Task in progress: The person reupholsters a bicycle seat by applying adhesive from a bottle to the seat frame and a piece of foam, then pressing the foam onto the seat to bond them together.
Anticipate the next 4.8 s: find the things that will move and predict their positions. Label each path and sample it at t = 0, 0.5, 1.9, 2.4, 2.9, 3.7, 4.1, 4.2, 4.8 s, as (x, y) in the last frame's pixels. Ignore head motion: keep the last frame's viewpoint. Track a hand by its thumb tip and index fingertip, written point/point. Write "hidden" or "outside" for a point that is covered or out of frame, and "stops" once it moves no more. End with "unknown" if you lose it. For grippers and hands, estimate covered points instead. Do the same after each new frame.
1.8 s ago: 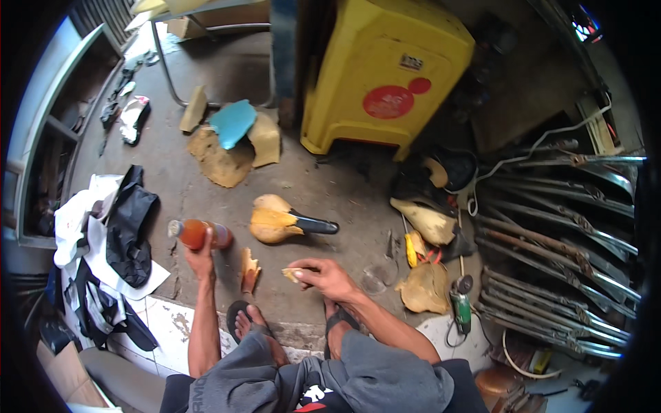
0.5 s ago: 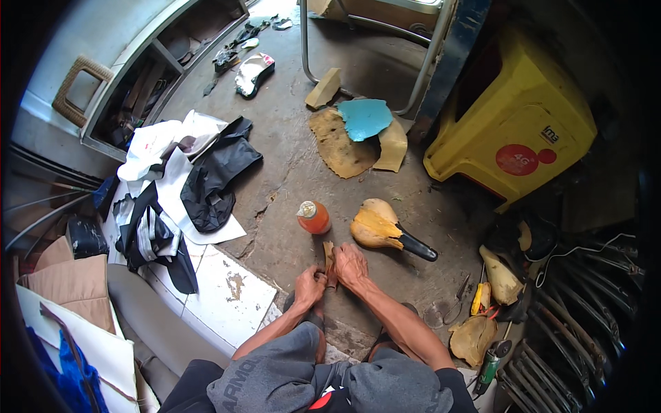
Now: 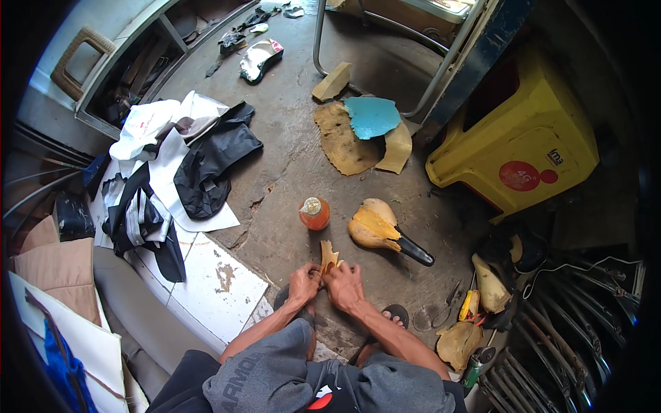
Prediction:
long orange foam strip: (328, 261) (326, 262) (374, 264) (424, 264) (416, 241) (406, 241) stops
left hand: (317, 273)/(318, 269) (316, 272)/(317, 268) (360, 272)/(361, 267) (412, 273)/(413, 265) (378, 256)/(378, 250) (385, 253)/(388, 242) (391, 254)/(394, 241) (392, 254)/(394, 242) (391, 250)/(391, 235)
right hand: (330, 281)/(328, 278) (330, 265)/(331, 261) (413, 305)/(413, 303) (419, 284)/(422, 273) (418, 254)/(427, 241) (414, 259)/(415, 246) (413, 256)/(416, 243) (415, 255)/(418, 242) (413, 260)/(415, 244)

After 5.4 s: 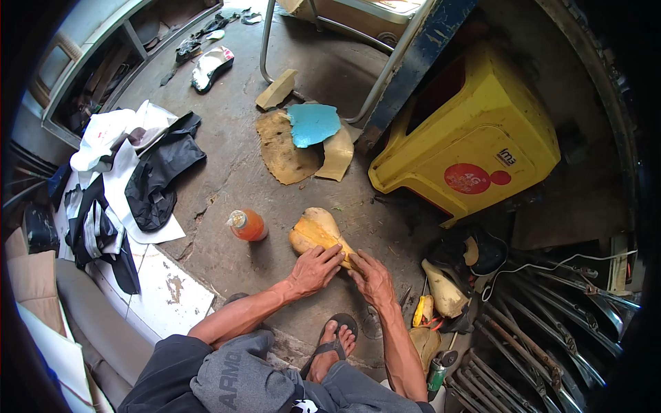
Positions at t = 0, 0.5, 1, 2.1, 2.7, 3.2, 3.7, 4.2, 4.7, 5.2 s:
bicycle seat with black nose: (322, 237) (328, 242) (323, 241) (327, 242) (326, 243) (315, 240) (306, 267) (295, 265) (297, 268) (297, 271)
long orange foam strip: (345, 253) (344, 262) (339, 259) (354, 257) (353, 256) (348, 244) (337, 266) (329, 260) (332, 266) hidden
pale yellow foam scrap: (428, 309) (428, 309) (428, 309) (428, 309) (428, 309) (428, 309) (428, 309) (428, 309) (428, 309) (413, 322)
rounded tan foam pad: (426, 347) (426, 347) (426, 347) (426, 347) (426, 347) (426, 347) (426, 347) (426, 347) (426, 347) (401, 359)
left hand: (335, 270)/(343, 253) (333, 270)/(354, 244) (336, 270)/(346, 244) (343, 265)/(354, 241) (345, 271)/(355, 237) (345, 255)/(347, 238) (339, 275)/(339, 255) (325, 269)/(325, 256) (324, 274)/(330, 259) (340, 273)/(340, 257)
right hand: (353, 272)/(354, 254) (339, 275)/(353, 252) (340, 268)/(350, 256) (355, 280)/(381, 252) (359, 266)/(369, 248) (370, 279)/(386, 259) (420, 307)/(434, 302) (385, 310)/(395, 306) (432, 317)/(437, 319) (411, 320)/(421, 325)

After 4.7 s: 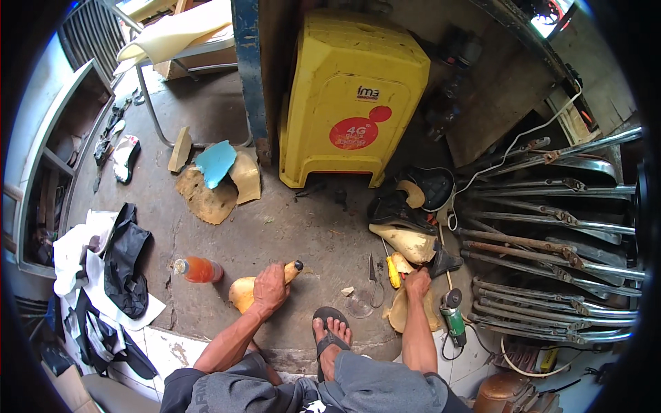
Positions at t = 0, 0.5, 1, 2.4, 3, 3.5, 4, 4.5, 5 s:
orange-handled scissors: (421, 269) (408, 274) (398, 296) (317, 293) (319, 299) (317, 301) (315, 299) (315, 294) (359, 289)
pale yellow foam scrap: (403, 263) (393, 284) (392, 306) (325, 309) (327, 313) (326, 315) (322, 312) (322, 307) (362, 301)
rounded tan foam pad: (413, 310) (401, 322) (400, 338) (409, 328) stops
left hand: (287, 282)/(283, 266) (297, 274)/(288, 260) (301, 275)/(294, 260) (298, 281)/(285, 255) (300, 280)/(287, 256) stops
right hand: (414, 270)/(421, 269) (397, 283)/(410, 282) (393, 305)/(401, 309) (316, 307)/(328, 283) (317, 311)/(328, 298) (313, 313)/(327, 301) (309, 309)/(328, 302) (308, 304)/(324, 297) (358, 298)/(367, 288)

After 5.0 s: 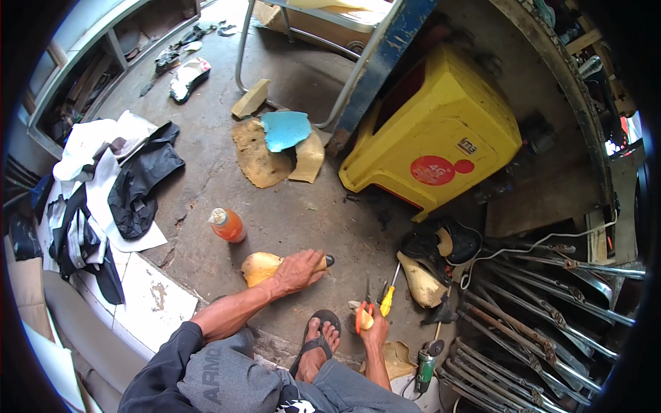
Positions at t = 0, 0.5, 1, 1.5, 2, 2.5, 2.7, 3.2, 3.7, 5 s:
bicycle seat with black nose: (279, 269) (279, 267) (280, 274) (276, 267) (276, 270) (275, 271) (275, 269) (270, 275) (264, 278) (259, 280)
long orange foam strip: (320, 264) (320, 254) (301, 249) (289, 241) (288, 243) (286, 244) (285, 242) (275, 246) (265, 257) (257, 253)
pale yellow foam scrap: (365, 319) (343, 331) (351, 330) stops
left hand: (323, 273)/(319, 257) (325, 266)/(317, 244) (298, 277)/(289, 242) (290, 268)/(281, 235) (290, 268)/(281, 238) (285, 256)/(278, 249) (285, 255)/(278, 246) (278, 254)/(274, 246) (265, 237)/(262, 240) (269, 256)/(259, 243)
right hand: (358, 314)/(370, 308) (365, 325)/(376, 318) (312, 273)/(315, 268) (291, 254)/(293, 249) (295, 248)/(291, 250) (289, 250)/(288, 246) (289, 249)/(287, 243) (284, 249)/(279, 250) (271, 266)/(269, 253) (267, 275)/(269, 270)

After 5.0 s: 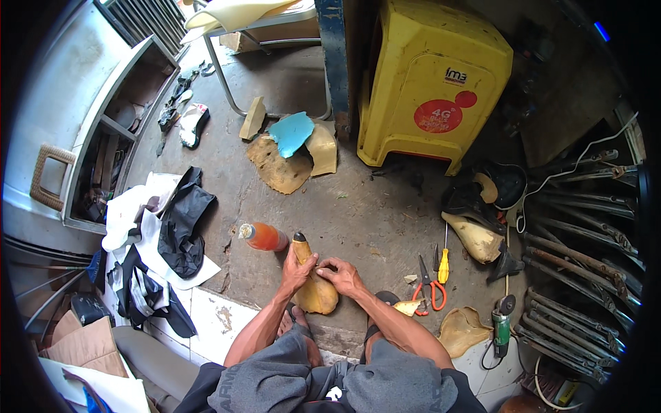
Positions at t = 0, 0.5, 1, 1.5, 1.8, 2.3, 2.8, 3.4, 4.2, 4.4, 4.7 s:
long orange foam strip: (304, 254) (304, 253) (305, 254) (307, 257) (307, 256) (304, 258) (315, 253) (323, 264) (339, 250) (346, 251) (337, 247)
left hand: (315, 254)/(304, 245) (316, 254)/(307, 246) (317, 257)/(307, 245) (315, 270)/(300, 248) (314, 269)/(301, 249) (311, 269)/(297, 248) (297, 253)/(307, 246) (310, 248)/(324, 250) (350, 258)/(332, 249) (353, 260)/(339, 254) (347, 256)/(332, 248)
right hand: (318, 272)/(320, 267) (318, 269)/(320, 264) (319, 268)/(320, 262) (319, 271)/(319, 263) (320, 271)/(319, 263) (320, 276)/(318, 265) (327, 238)/(324, 234) (332, 241)/(316, 242) (404, 283)/(409, 274) (407, 302)/(414, 290) (407, 307)/(415, 293)

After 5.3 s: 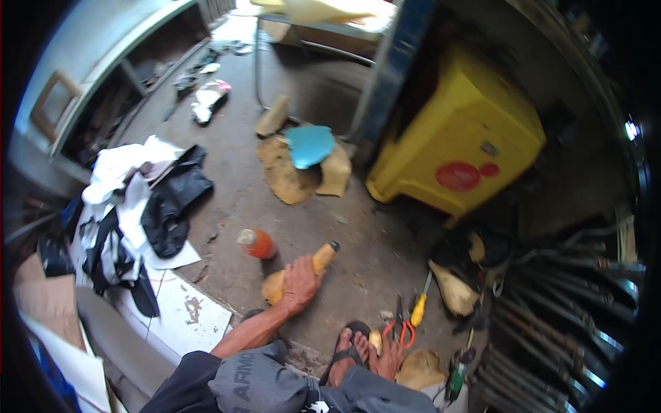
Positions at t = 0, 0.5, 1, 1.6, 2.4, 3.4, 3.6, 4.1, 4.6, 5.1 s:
bottle of orange glue: (257, 244) (257, 244) (257, 244) (254, 242) (285, 273) (267, 265) (242, 246) (249, 230) stops
small foam glue applicator: (386, 315) (386, 315) (386, 315) (386, 315) (367, 281) (323, 297) (352, 264) (331, 244) (348, 241) (377, 284)
pale yellow foam scrap: (376, 341) (376, 342) (379, 338) (416, 332) (423, 331) stops
left hand: (325, 273)/(312, 259) (313, 282)/(302, 257) (260, 268)/(239, 252) (264, 248)/(239, 234) (288, 279)/(277, 262) (275, 274)/(261, 267) (251, 248)/(236, 239) (264, 237)/(246, 227) (274, 272)/(259, 261) (316, 182)/(312, 172)
right hand: (372, 349)/(385, 339) (372, 344)/(378, 334) (378, 342)/(381, 337) (415, 335)/(423, 327) (368, 289)/(371, 281) (333, 299)/(324, 292) (355, 265)/(349, 261) (336, 243)/(335, 238) (349, 244)/(348, 240) (379, 286)/(375, 282)

